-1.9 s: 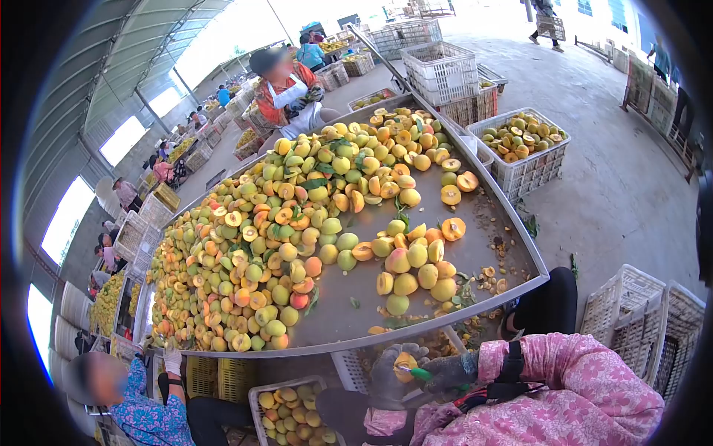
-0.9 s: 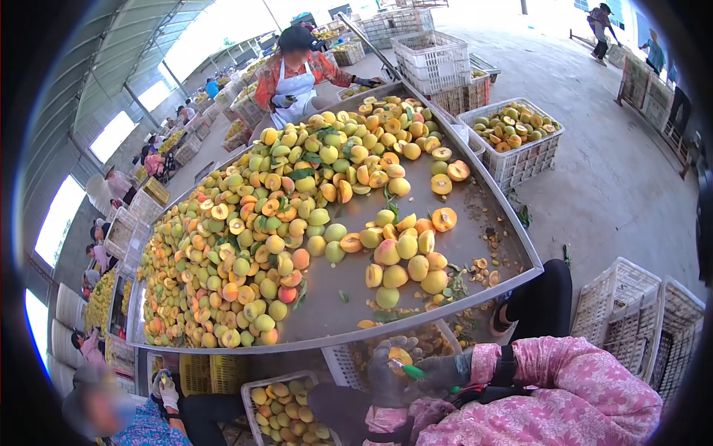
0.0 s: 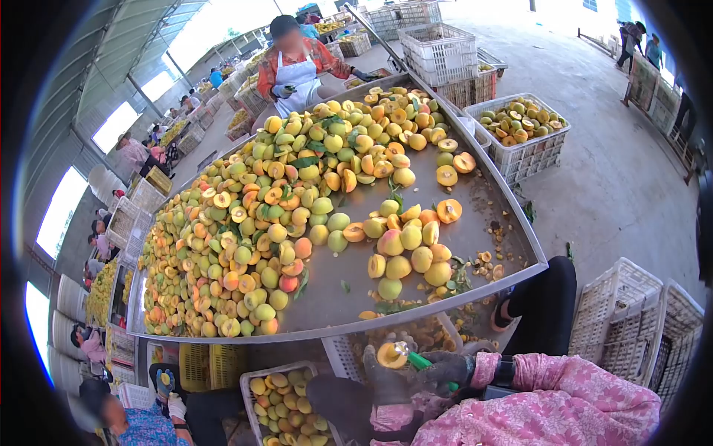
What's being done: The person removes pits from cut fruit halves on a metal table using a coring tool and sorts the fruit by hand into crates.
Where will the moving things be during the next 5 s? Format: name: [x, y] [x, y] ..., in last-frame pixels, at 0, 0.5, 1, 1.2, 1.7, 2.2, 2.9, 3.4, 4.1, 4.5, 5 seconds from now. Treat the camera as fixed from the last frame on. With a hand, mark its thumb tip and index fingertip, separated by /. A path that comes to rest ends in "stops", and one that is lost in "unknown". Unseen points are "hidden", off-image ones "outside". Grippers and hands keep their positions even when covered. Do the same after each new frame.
green-handled coring tool: [418, 360] [414, 361] [403, 370] [405, 373] [418, 371] [443, 357] [458, 348] [470, 338] [463, 321] [451, 319] [441, 327]
yellow peach half: [392, 355] [381, 364] [386, 365] [389, 365] [362, 372] hidden hidden hidden hidden hidden hidden
orange peach half: [355, 232] [355, 232] [355, 232] [355, 232] [355, 232] [355, 232] [355, 232] [357, 228] [375, 303] [424, 338] [414, 334]
left hand: [371, 347]/[390, 337] [360, 357]/[375, 341] [366, 352]/[381, 341] [370, 353]/[384, 341] [343, 361]/[347, 351] [269, 386]/[259, 388] [353, 265]/[351, 255] [362, 226]/[344, 224] [345, 305]/[360, 293] [406, 320]/[408, 309] [414, 331]/[408, 319]
right hand: [424, 372]/[412, 373] [421, 377]/[413, 361] [411, 389]/[403, 367] [415, 386]/[415, 370] [422, 383]/[419, 380] [442, 362]/[445, 367] [458, 353]/[458, 356] [469, 345]/[469, 346] [468, 330]/[462, 325] [448, 336]/[447, 320] [443, 343]/[433, 322]

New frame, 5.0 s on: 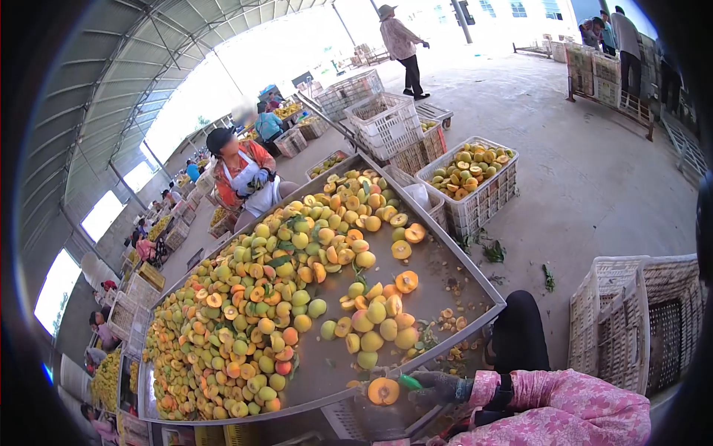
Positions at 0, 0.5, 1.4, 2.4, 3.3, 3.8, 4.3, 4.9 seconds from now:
green-handled coring tool: [409, 382] [403, 399] [406, 405] [395, 408] [405, 419] [392, 396] [398, 396] [445, 384]
orange peach half: [383, 391] [382, 396] [386, 400] [382, 400] [399, 402] [380, 405] [365, 408] hidden
left hand: [382, 390]/[378, 381] [370, 390]/[378, 378] [370, 387]/[385, 382] [361, 393]/[376, 383] [384, 396]/[397, 391] [384, 400]/[382, 394] [369, 402]/[356, 397] outside
right hand: [411, 395]/[403, 379] [411, 408]/[402, 399] [412, 420]/[403, 409] [400, 421]/[397, 423] [414, 424]/[403, 425] [394, 408]/[392, 398] [404, 404]/[401, 398] [451, 395]/[450, 394]

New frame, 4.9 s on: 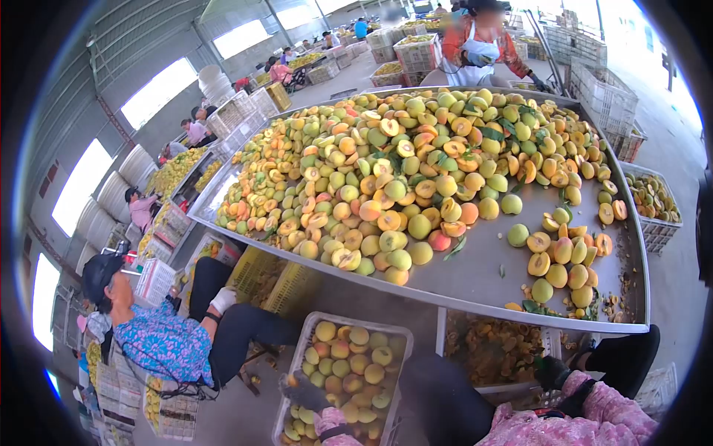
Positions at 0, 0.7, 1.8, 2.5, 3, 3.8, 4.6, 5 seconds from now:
green-handled coring tool: [539, 362] [544, 365] [587, 341] [593, 319] [581, 350] [557, 358] [536, 361] [530, 366]
green-skinned peach half: [511, 205] [511, 205] [556, 265] [598, 335] [573, 335] [574, 346] [557, 344] [553, 351]
left hand: [300, 370]/[286, 375] [475, 250]/[473, 241] [549, 240]/[563, 242] [611, 338]/[608, 316] [585, 328]/[577, 317] [574, 328]/[581, 320] [557, 328]/[564, 325] [556, 332]/[564, 333]
right hand: [536, 376]/[534, 375] [550, 361]/[544, 368] [586, 355]/[579, 343] [590, 333]/[587, 317] [581, 363]/[577, 356] [563, 357]/[552, 353] [544, 357]/[523, 359] [524, 385]/[518, 374]

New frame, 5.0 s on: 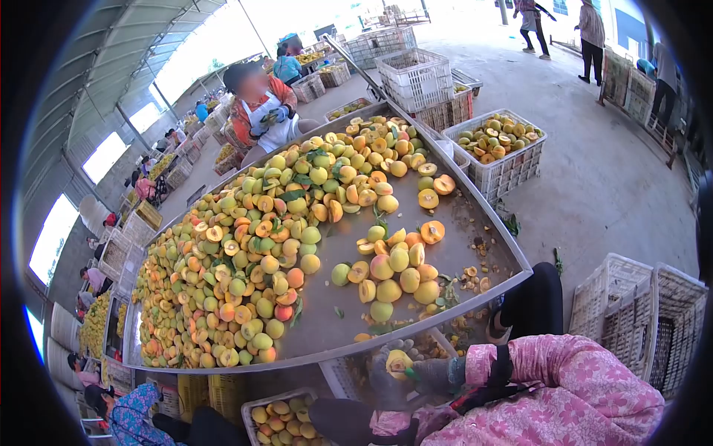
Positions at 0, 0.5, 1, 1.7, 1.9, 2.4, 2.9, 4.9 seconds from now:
green-handled coring tool: [410, 372] [414, 375] [416, 373] [414, 381] [408, 378] [421, 373] hidden [409, 408]
green-skinned peach half: [399, 363] [403, 368] [396, 366] [396, 371] [390, 367] [391, 375] [357, 387] [390, 398]
left hand: [386, 350]/[402, 344] [391, 352]/[406, 347] [380, 358]/[393, 344] [381, 358]/[396, 349] [369, 360]/[381, 346] [383, 366]/[388, 358] [335, 391]/[345, 370] [369, 388]/[378, 383]
right hand: [414, 390]/[403, 384] [411, 375]/[410, 385] [420, 369]/[413, 381] [421, 401]/[418, 400] [413, 395]/[412, 398] [428, 388]/[417, 388] [449, 368]/[436, 363] [420, 420]/[412, 416]

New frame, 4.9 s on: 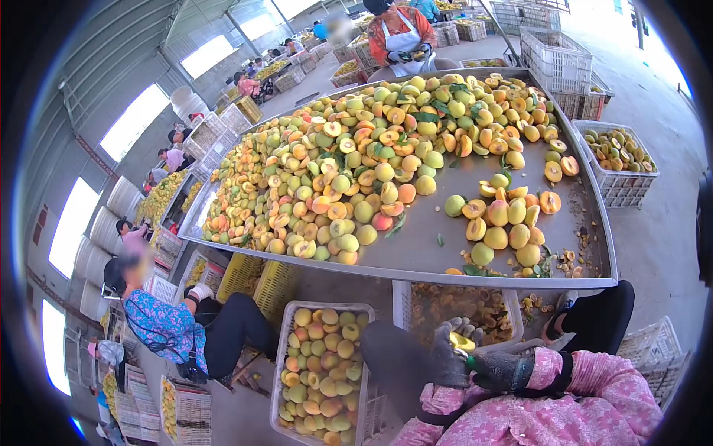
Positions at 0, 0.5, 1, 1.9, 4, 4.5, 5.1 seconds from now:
green-handled coring tool: [470, 361] [506, 340] [498, 343] [522, 339] [563, 311] [535, 324] [509, 329]
green-skinned peach half: [461, 342] [316, 386] hidden hidden hidden hidden hidden
yellow-orange peach half: [474, 209] [474, 209] [474, 209] [474, 209] [507, 300] [514, 314] [506, 319]
left hand: [448, 323]/[457, 322] [300, 377]/[305, 371] [284, 385]/[276, 390] [430, 213]/[432, 203] [499, 299]/[504, 285] [511, 297]/[528, 288] [495, 296]/[516, 290]
right hand: [474, 378]/[468, 370] [508, 330]/[503, 349] [495, 339]/[496, 352] [518, 338]/[517, 347] [562, 324]/[553, 312] [532, 332]/[522, 320] [504, 341]/[498, 327]

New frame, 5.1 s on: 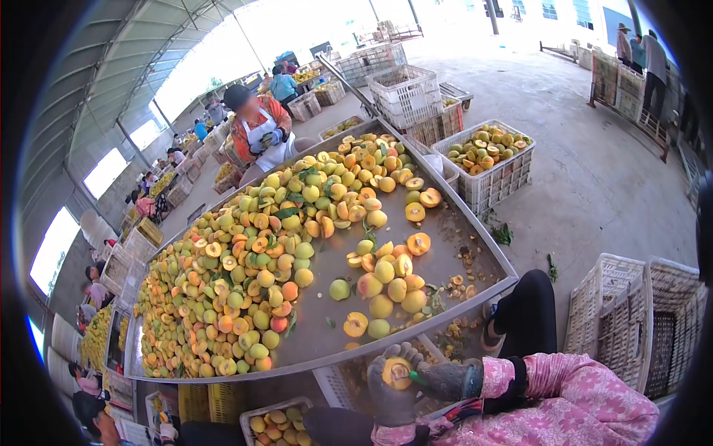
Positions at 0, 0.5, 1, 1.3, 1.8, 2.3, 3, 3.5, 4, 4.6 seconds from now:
green-handled coring tool: [413, 376] [406, 383] [404, 383] [406, 386] [408, 390] [420, 373] [426, 379] [431, 380] [436, 373] [457, 354]
yellow-orange peach half: [398, 374] [388, 377] [385, 375] [386, 377] [398, 374] [361, 389] [292, 445] outside hidden hidden
left hand: [374, 361]/[395, 347] [373, 363]/[392, 356] [380, 367]/[391, 358] [390, 368]/[397, 362] [381, 364]/[400, 354] [346, 382]/[362, 363] outside/[286, 435] [248, 442]/outside [263, 400]/[261, 396] [359, 319]/[351, 310]
right hand: [411, 389]/[404, 378] [404, 392]/[398, 386] [407, 395]/[399, 394] [405, 396]/[396, 396] [415, 396]/[407, 404] [418, 388]/[420, 384] [427, 383]/[426, 383] [426, 384]/[430, 385] [435, 376]/[436, 377] [455, 363]/[450, 360]

